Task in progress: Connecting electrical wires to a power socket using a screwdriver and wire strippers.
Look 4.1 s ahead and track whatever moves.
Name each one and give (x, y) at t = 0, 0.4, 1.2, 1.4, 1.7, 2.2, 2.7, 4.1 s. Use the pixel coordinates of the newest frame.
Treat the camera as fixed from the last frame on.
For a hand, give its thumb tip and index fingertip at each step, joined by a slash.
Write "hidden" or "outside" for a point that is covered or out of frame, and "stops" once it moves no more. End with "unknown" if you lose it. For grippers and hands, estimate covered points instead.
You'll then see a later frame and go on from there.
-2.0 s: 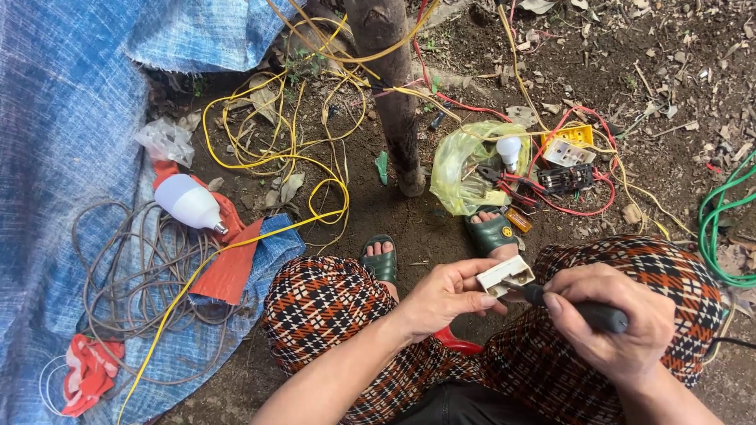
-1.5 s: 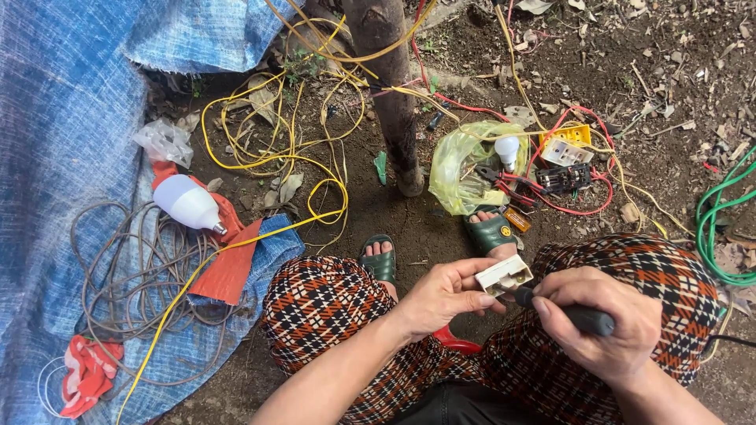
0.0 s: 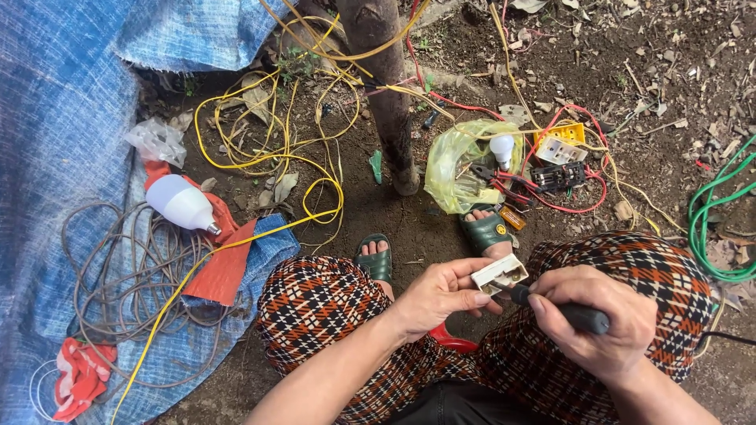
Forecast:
right hand: (535, 299)/(552, 296) (547, 298)/(565, 295) (539, 297)/(556, 291) (540, 295)/(555, 292) (542, 296)/(560, 292) (543, 296)/(562, 292) (548, 294)/(567, 289) (550, 297)/(569, 297)

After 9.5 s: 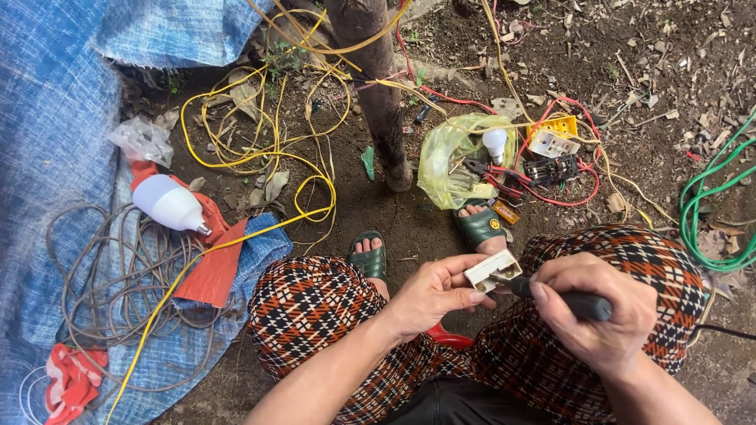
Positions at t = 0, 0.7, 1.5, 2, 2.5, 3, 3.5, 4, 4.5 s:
white plastic power socket: (493, 272) (494, 270) (494, 270) (493, 270) (464, 234) (466, 235) (464, 244) (462, 239) (465, 232)
black-handled screwdriver: (555, 297) (560, 297) (559, 300) (585, 304) (506, 256) (527, 281) (562, 219) (567, 220) (521, 272)
left hand: (478, 301)/(494, 260) (479, 299)/(494, 260) (479, 299)/(494, 261) (476, 300)/(493, 261) (464, 266)/(465, 225) (451, 268)/(468, 224) (450, 273)/(469, 228) (455, 268)/(471, 221) (453, 264)/(469, 219)
right hand: (535, 288)/(553, 286) (542, 287)/(558, 284) (539, 292)/(556, 290) (575, 299)/(591, 300) (485, 252)/(485, 232) (493, 271)/(477, 247) (489, 260)/(472, 244) (485, 259)/(473, 238) (491, 255)/(481, 234)

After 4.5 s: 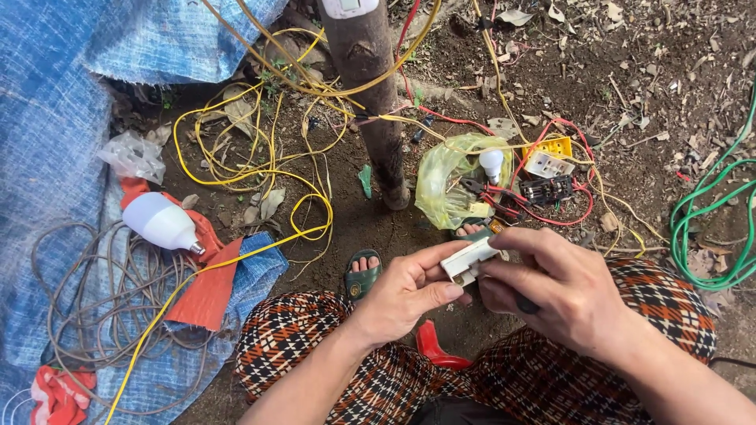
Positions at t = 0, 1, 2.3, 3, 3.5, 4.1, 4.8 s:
black-handled screwdriver: (528, 302) (558, 266) (568, 254) (571, 255) (571, 257) (512, 304) (586, 283)
right hand: (497, 283)/(488, 263) (486, 282)/(474, 264) (487, 290)/(477, 269) (490, 288)/(481, 269) (491, 284)/(486, 267) (486, 284)/(478, 268) (659, 339)/(587, 287)

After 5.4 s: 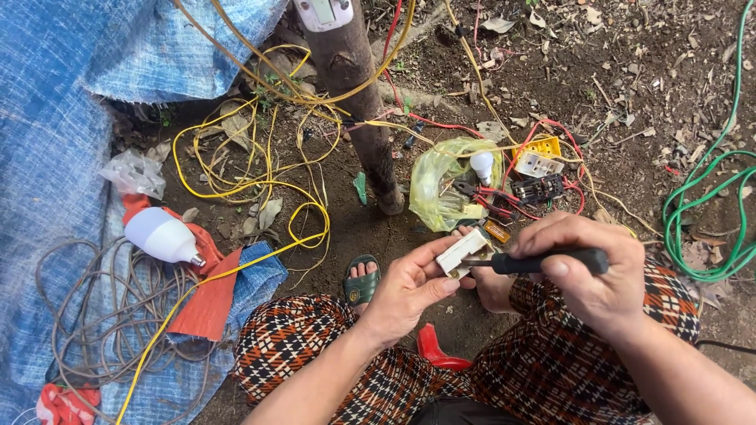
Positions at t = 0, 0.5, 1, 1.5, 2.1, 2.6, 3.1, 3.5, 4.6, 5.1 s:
white plastic power socket: (465, 254) (464, 255) (466, 254) (468, 255) (471, 258) (472, 258) (473, 258) (474, 258) (462, 209) (442, 198)
black-handled screwdriver: (535, 263) (537, 265) (535, 267) (534, 270) (534, 274) (537, 275) (537, 277) (542, 278) (555, 285) (628, 299)
left hand: (454, 288)/(462, 240) (453, 288)/(461, 241) (453, 287)/(462, 240) (457, 289)/(466, 243) (458, 290)/(468, 245) (462, 292)/(472, 245) (459, 292)/(471, 246) (460, 291)/(471, 246) (443, 225)/(453, 205) (453, 226)/(453, 209)
right hand: (543, 263)/(529, 255) (543, 270)/(530, 258) (527, 272)/(523, 261) (523, 272)/(520, 264) (519, 277)/(520, 271) (524, 276)/(523, 268) (526, 283)/(523, 272) (529, 281)/(529, 273) (511, 275)/(509, 268) (560, 287)/(563, 276)

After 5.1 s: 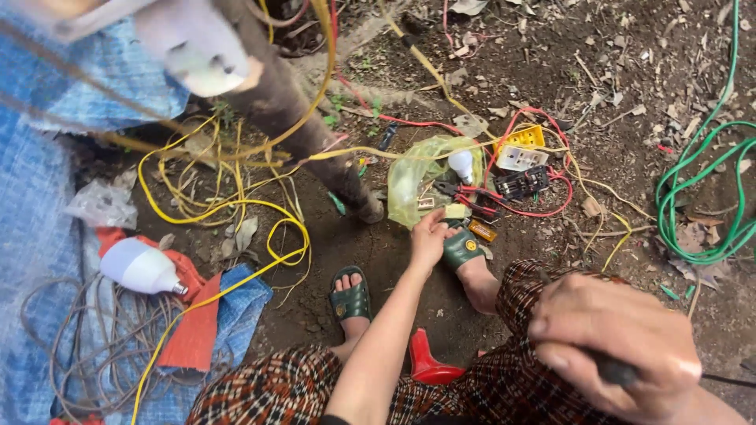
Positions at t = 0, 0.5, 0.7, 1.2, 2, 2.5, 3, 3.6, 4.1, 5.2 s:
white plastic power socket: (425, 201) (425, 201) (425, 201) (439, 205) (467, 326) (434, 329) (438, 329) (422, 339) stops
black-handled screwdriver: (608, 365) (610, 384) (610, 386) (594, 315) (512, 332) (499, 342) (531, 316) (497, 315) (553, 354) (520, 344)
left hand: (443, 229)/(442, 210) (417, 222)/(412, 208) (414, 219)/(415, 209) (426, 222)/(426, 211) (453, 320)/(458, 297) (434, 325)/(432, 304) (439, 331)/(432, 314) (435, 334)/(424, 298) (434, 326)/(425, 307) (434, 327)/(426, 308)

